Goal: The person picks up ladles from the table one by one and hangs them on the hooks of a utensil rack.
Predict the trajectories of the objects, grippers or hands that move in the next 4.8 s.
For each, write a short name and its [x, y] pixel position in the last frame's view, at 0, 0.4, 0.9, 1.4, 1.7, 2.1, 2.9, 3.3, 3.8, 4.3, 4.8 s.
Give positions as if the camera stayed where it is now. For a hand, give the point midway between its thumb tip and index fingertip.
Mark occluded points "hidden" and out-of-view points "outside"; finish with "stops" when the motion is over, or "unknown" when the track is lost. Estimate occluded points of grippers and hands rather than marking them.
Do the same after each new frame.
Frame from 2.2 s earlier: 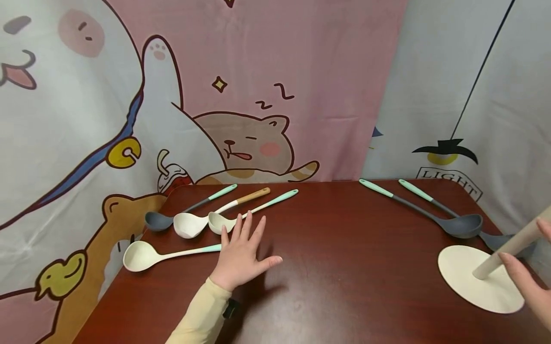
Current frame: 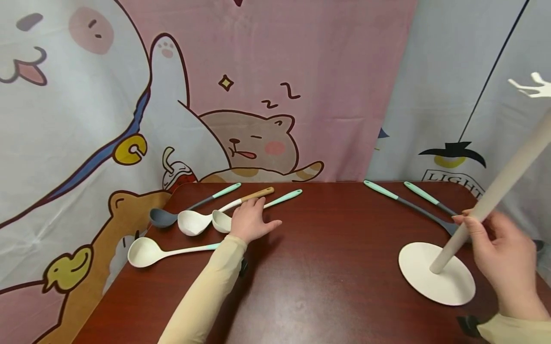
white utensil rack: [508, 178] [436, 154] [360, 147] [320, 144] [313, 147] [317, 149] [313, 156] stops
cream ladle with mint handle: [265, 206] [265, 206] [265, 206] [265, 206] [265, 206] [265, 206] [262, 209] [261, 209] [261, 208] [266, 191] [270, 160]
left hand: [275, 210] [275, 211] [273, 212] [267, 209] [267, 211] [267, 213] [266, 215] [262, 213] [262, 211] [271, 195] [275, 165]
right hand: [471, 212] [410, 197] [350, 180] [315, 173] [310, 174] stops

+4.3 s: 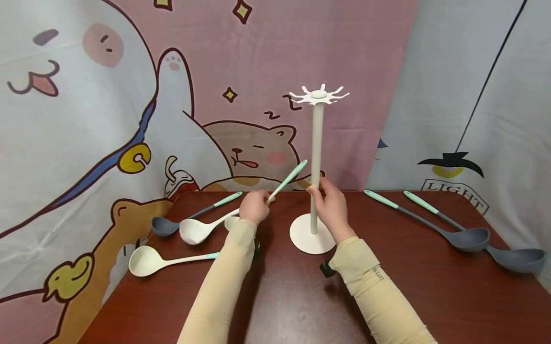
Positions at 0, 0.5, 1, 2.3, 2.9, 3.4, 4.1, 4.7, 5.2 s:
cream ladle with mint handle: [269, 198] [274, 168] [278, 152] [290, 154] [294, 158] [298, 159] [301, 153] stops
left hand: [273, 203] [277, 173] [283, 161] [295, 165] [300, 169] [305, 169] [294, 175] [270, 181] [258, 191]

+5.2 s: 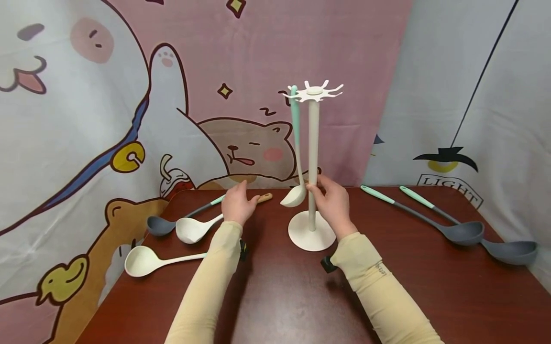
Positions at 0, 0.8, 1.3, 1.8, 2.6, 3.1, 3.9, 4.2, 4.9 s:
white ladle with wooden handle: [220, 217] [220, 217] [224, 214] [224, 214] [233, 203] [249, 192] [258, 165] [261, 160] [262, 156]
left hand: [254, 189] [244, 207] [240, 209] [241, 211] [244, 200] [256, 189] [263, 163] [266, 158] [268, 153]

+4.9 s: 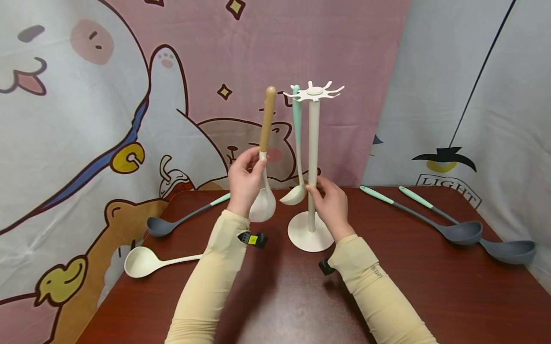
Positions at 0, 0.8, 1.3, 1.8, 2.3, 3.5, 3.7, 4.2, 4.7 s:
white ladle with wooden handle: [263, 156] [270, 154] [274, 155] [279, 158] [277, 159] [288, 156] stops
left hand: [268, 153] [276, 152] [280, 153] [285, 155] [282, 157] [260, 190] [254, 198] [247, 223] [238, 240]

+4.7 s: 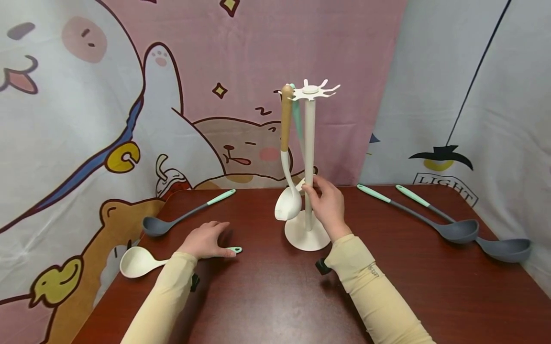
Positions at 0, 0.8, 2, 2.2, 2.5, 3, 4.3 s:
cream ladle with mint handle: [167, 262] [190, 256] [211, 238] [216, 234] [225, 225] [236, 214] [270, 175]
left hand: [234, 239] [214, 251] [229, 235] [232, 227] [239, 218] [248, 200] [278, 156]

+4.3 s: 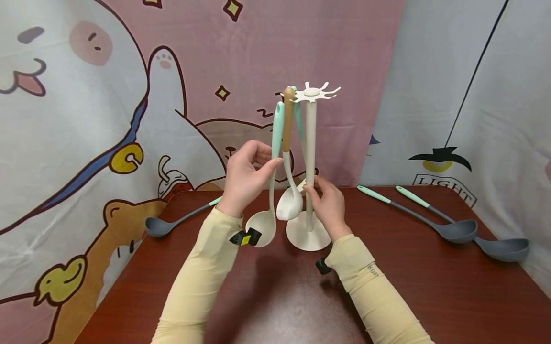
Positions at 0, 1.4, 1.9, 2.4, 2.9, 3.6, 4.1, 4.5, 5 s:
cream ladle with mint handle: [273, 174] [285, 171] stops
left hand: [280, 157] [293, 150] [285, 152] [273, 159] [264, 165] [245, 183] [230, 189] [217, 193] [207, 202]

